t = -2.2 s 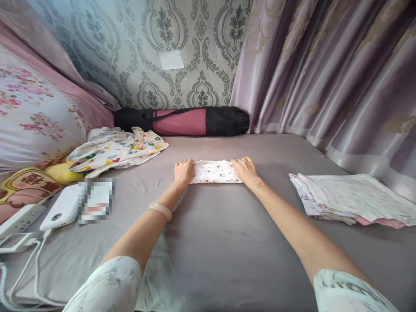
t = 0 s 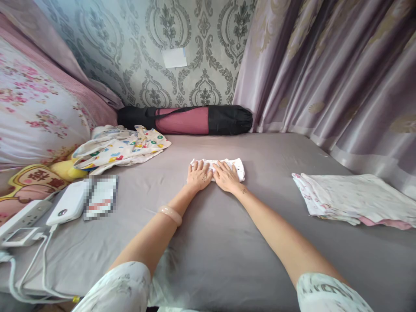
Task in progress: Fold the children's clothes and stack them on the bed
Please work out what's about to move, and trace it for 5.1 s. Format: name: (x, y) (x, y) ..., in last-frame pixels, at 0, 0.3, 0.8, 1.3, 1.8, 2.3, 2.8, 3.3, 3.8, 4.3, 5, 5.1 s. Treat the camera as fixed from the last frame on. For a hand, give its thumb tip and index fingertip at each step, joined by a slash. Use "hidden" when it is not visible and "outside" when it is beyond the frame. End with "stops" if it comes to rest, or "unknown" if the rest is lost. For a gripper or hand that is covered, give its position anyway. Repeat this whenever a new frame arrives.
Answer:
left hand: (211, 172)/(210, 164) (209, 169)/(204, 164) (203, 171)/(199, 164) stops
right hand: (215, 172)/(213, 164) (220, 170)/(224, 162) (229, 170)/(230, 163) (229, 171)/(229, 164) (227, 169)/(227, 162) (221, 172)/(220, 164) (213, 169)/(213, 162) (212, 169)/(211, 163) (205, 171)/(206, 164) (199, 170)/(201, 163) (192, 170)/(194, 162) (193, 171)/(195, 162)

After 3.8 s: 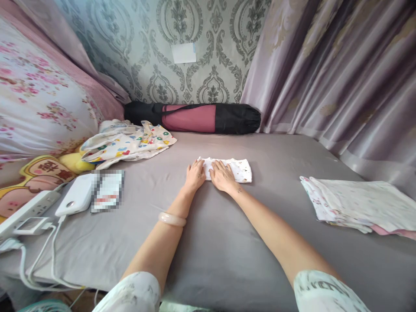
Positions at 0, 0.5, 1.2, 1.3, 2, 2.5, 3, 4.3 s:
left hand: (201, 169)/(205, 161) (195, 165)/(200, 158) (188, 164)/(193, 157) (188, 164)/(192, 157) (189, 158)/(191, 156) (208, 165)/(210, 157) (211, 168)/(213, 163) (214, 168)/(211, 162)
right hand: (211, 170)/(212, 163) (205, 168)/(207, 161) (198, 169)/(200, 160) (199, 169)/(201, 160) (192, 173)/(194, 161) (214, 167)/(213, 159) (214, 170)/(213, 162) (227, 167)/(234, 160)

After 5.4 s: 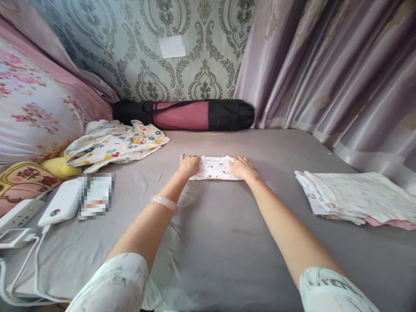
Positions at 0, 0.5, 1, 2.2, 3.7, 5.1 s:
small white patterned baby garment: (216, 168) (217, 169) (217, 169) (215, 159) (214, 172) (213, 172)
left hand: (198, 161)/(201, 162) (196, 164)/(198, 161) (197, 165)/(198, 160) (188, 155)/(192, 153) (209, 169)/(212, 162) (201, 166)/(197, 159)
right hand: (231, 162)/(234, 161) (238, 165)/(235, 161) (238, 166)/(235, 161) (244, 158)/(237, 157) (213, 170)/(211, 161) (226, 167)/(230, 159)

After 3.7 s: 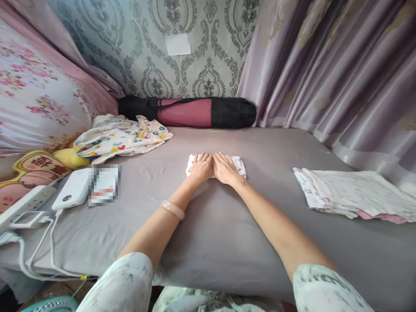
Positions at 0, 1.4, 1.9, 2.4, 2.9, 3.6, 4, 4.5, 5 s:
left hand: (211, 163)/(213, 157) (203, 161)/(199, 154) (203, 163)/(200, 157) (211, 165)/(208, 157) (212, 164)/(212, 156) (199, 153)/(203, 148) (184, 150)/(186, 148) (183, 151)/(185, 150) (181, 152)/(183, 150)
right hand: (215, 164)/(213, 156) (227, 162)/(231, 155) (227, 163)/(231, 157) (221, 165)/(223, 157) (220, 163)/(222, 154) (216, 163)/(217, 155) (207, 165)/(210, 156) (199, 161)/(203, 154) (196, 161)/(200, 154)

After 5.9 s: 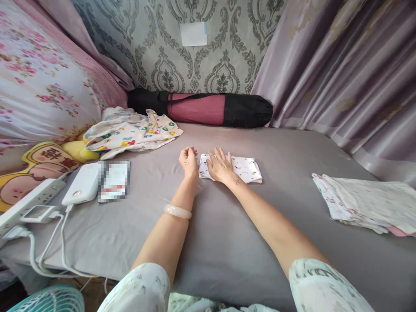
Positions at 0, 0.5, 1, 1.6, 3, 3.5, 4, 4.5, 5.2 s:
left hand: (191, 150)/(193, 148) (194, 150)/(197, 149) (219, 166)/(221, 159) (224, 164)/(225, 157) (214, 163)/(209, 156) (214, 163)/(208, 156) (227, 170)/(222, 159) (208, 161)/(203, 158) (206, 161)/(201, 163)
right hand: (207, 160)/(208, 153) (209, 163)/(209, 155) (225, 165)/(227, 157) (233, 163)/(236, 155) (244, 163)/(250, 157) (245, 163)/(250, 157) (230, 169)/(232, 159) (252, 161)/(248, 161) (250, 164)/(254, 166)

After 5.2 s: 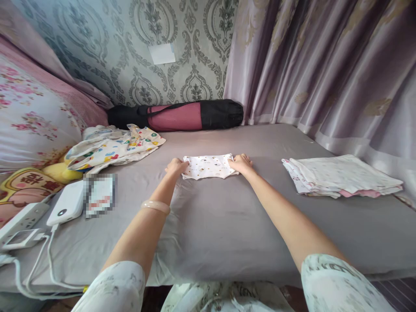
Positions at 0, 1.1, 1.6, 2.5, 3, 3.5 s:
small white patterned baby garment: (210, 166) (238, 162) (303, 163) (337, 173) (333, 174) (325, 172)
left hand: (188, 163)/(185, 166) (221, 154)/(215, 158) (281, 153)/(275, 158) (315, 165)/(310, 169) (309, 169)/(301, 171) (297, 179)/(291, 174)
right hand: (229, 159)/(233, 161) (261, 153)/(264, 157) (333, 155)/(338, 158) (382, 159)/(388, 158) (378, 168)/(378, 168) (346, 161)/(346, 161)

